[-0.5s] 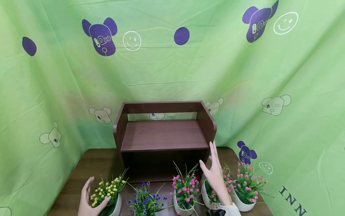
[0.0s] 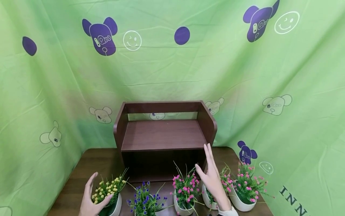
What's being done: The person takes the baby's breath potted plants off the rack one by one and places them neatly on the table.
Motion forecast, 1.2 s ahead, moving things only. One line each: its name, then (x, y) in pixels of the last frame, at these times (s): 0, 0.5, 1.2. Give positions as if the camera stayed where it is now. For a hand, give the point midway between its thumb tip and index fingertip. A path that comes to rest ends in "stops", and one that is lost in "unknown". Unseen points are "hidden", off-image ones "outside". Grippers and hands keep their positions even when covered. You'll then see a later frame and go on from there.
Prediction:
left hand: (113, 182) (117, 179) (123, 178)
right hand: (209, 155) (206, 159) (200, 163)

